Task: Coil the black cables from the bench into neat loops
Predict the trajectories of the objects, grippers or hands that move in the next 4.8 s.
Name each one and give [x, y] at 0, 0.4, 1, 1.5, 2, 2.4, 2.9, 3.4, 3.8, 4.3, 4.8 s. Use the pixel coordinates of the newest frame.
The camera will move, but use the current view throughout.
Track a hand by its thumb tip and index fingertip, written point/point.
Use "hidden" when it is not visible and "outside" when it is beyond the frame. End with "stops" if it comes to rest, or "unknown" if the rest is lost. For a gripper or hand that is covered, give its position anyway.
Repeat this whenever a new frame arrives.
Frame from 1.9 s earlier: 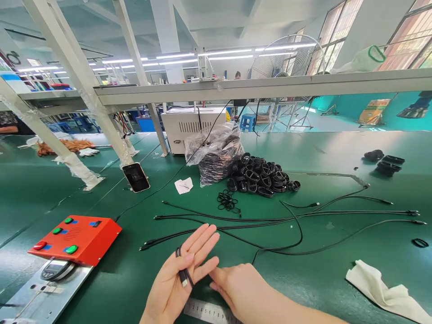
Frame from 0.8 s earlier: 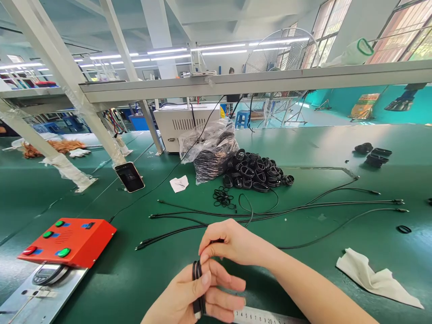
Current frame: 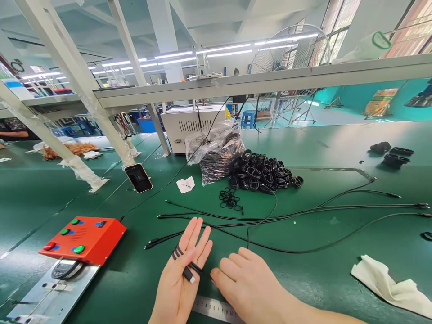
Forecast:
black cable: [190, 264] [195, 263] [206, 276] [209, 287] [196, 268] [198, 263] [201, 281] [212, 291] [194, 266] [194, 264] [204, 274]
left hand: [191, 246]/[192, 219] [208, 254]/[209, 228] [224, 279]/[236, 277] [234, 287]/[253, 294] [197, 239]/[209, 220] [199, 240]/[205, 222] [206, 250]/[219, 244] [213, 250]/[233, 253] [193, 243]/[203, 233] [192, 239]/[199, 223] [216, 267]/[226, 263]
right hand: [225, 282]/[220, 282] [221, 254]/[225, 263] [215, 272]/[206, 266] [212, 276]/[211, 275] [226, 286]/[217, 279] [238, 307]/[230, 295] [223, 273]/[221, 284] [215, 242]/[218, 245] [227, 262]/[220, 264] [248, 312]/[254, 317] [214, 243]/[218, 255]

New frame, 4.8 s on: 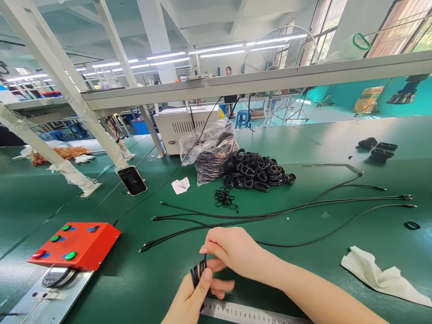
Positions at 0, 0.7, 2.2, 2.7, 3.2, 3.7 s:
black cable: [198, 274] [193, 282] [206, 278] [212, 279] [208, 285] [209, 295]
left hand: [210, 266]/[221, 262] [202, 265]/[211, 252] [223, 285]/[236, 305] [225, 289]/outside [217, 297]/outside [224, 315]/outside
right hand: [208, 243]/[212, 254] [214, 280]/[215, 294] [207, 285]/[205, 273] [221, 294]/[215, 272] [216, 315]/[216, 278] outside/[223, 286]

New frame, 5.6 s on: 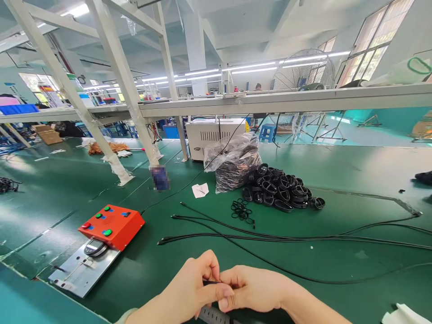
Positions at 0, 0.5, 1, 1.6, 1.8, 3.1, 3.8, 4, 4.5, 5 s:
black cable: [212, 284] [222, 285] [218, 286] [224, 293] [224, 294] [222, 269] [219, 265] [218, 270] [219, 271] [224, 263]
left hand: [232, 291]/[213, 279] [222, 261]/[217, 273] [213, 255]/[219, 268] [217, 276]/[218, 272] [220, 269]/[216, 275] [216, 242]/[224, 252] [224, 257]/[217, 238] [230, 274]/[208, 234] [221, 274]/[224, 255] [227, 268]/[234, 262]
right hand: [219, 317]/[227, 306] [229, 279]/[225, 301] [234, 270]/[241, 288] [232, 266]/[241, 284] [229, 276]/[241, 290] [220, 255]/[227, 267] [225, 262]/[227, 265] [226, 267]/[219, 254] [230, 265]/[220, 262] [220, 258]/[223, 262]

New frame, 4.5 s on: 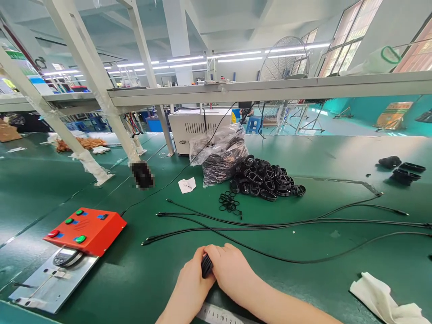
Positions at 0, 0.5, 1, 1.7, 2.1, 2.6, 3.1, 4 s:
black cable: [207, 265] [211, 257] [200, 239] [194, 239] [194, 239] [197, 238] [198, 239] [200, 242]
small black elastic band: hidden hidden hidden [244, 214] [231, 222] [211, 237] [219, 238] [201, 250]
left hand: [209, 268]/[212, 249] [214, 262]/[221, 255] [216, 234]/[212, 243] [207, 229]/[212, 233] [209, 229]/[212, 231] [212, 231]/[211, 240] [213, 236]/[214, 240] [209, 249]/[212, 236]
right hand: [217, 258]/[208, 257] [208, 253]/[211, 256] [236, 210]/[240, 214] [248, 211]/[244, 210] [232, 220]/[236, 223] [210, 235]/[217, 238] [215, 249]/[212, 236] [204, 256]/[201, 262]

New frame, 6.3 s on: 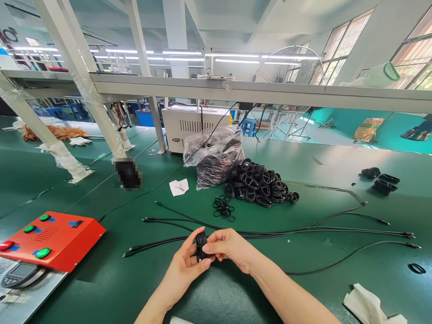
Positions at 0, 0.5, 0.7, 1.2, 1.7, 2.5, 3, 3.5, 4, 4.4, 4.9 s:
black cable: [202, 246] [199, 245] [199, 245] [203, 252] [203, 256] [206, 254] [202, 251] [200, 257] [204, 243] [208, 245] [211, 248]
left hand: [211, 256]/[203, 225] [210, 254]/[202, 228] [209, 255]/[201, 229] [215, 264]/[206, 233] [216, 267]/[207, 236] [213, 265]/[209, 234] [208, 260]/[206, 232] [200, 261]/[207, 245] [201, 248]/[208, 241] [207, 253]/[199, 222] [216, 263]/[205, 233]
right hand: [203, 248]/[211, 247] [199, 251]/[209, 251] [205, 238]/[206, 243] [203, 250]/[210, 250] [203, 247]/[210, 253] [202, 247]/[215, 252] [201, 240]/[210, 251] [199, 286]/[194, 240] [204, 271]/[202, 220] [207, 248]/[205, 229] [205, 245]/[212, 230]

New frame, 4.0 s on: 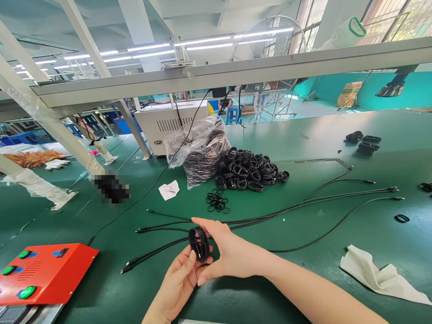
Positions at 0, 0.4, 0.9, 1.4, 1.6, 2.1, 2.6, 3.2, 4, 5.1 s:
black cable: [199, 244] [203, 245] [207, 247] [207, 251] [203, 249] [200, 256] [202, 262] [202, 246] [206, 271] outside
small black elastic band: hidden hidden hidden hidden hidden hidden hidden hidden [209, 271] outside
left hand: [196, 249]/[203, 241] [203, 253]/[193, 223] [214, 260]/[201, 232] [214, 262]/[204, 233] [211, 257]/[203, 232] [205, 255]/[203, 238] [203, 255]/[210, 249] [192, 246]/[195, 244] [189, 268]/[198, 272] outside
right hand: [201, 272]/[193, 221] [201, 249]/[197, 230] [198, 246]/[206, 229] [198, 249]/[208, 235] [201, 242]/[206, 234] [202, 276]/[187, 241] [211, 250]/[200, 244] [207, 247]/[214, 240] [222, 265]/[220, 263] outside

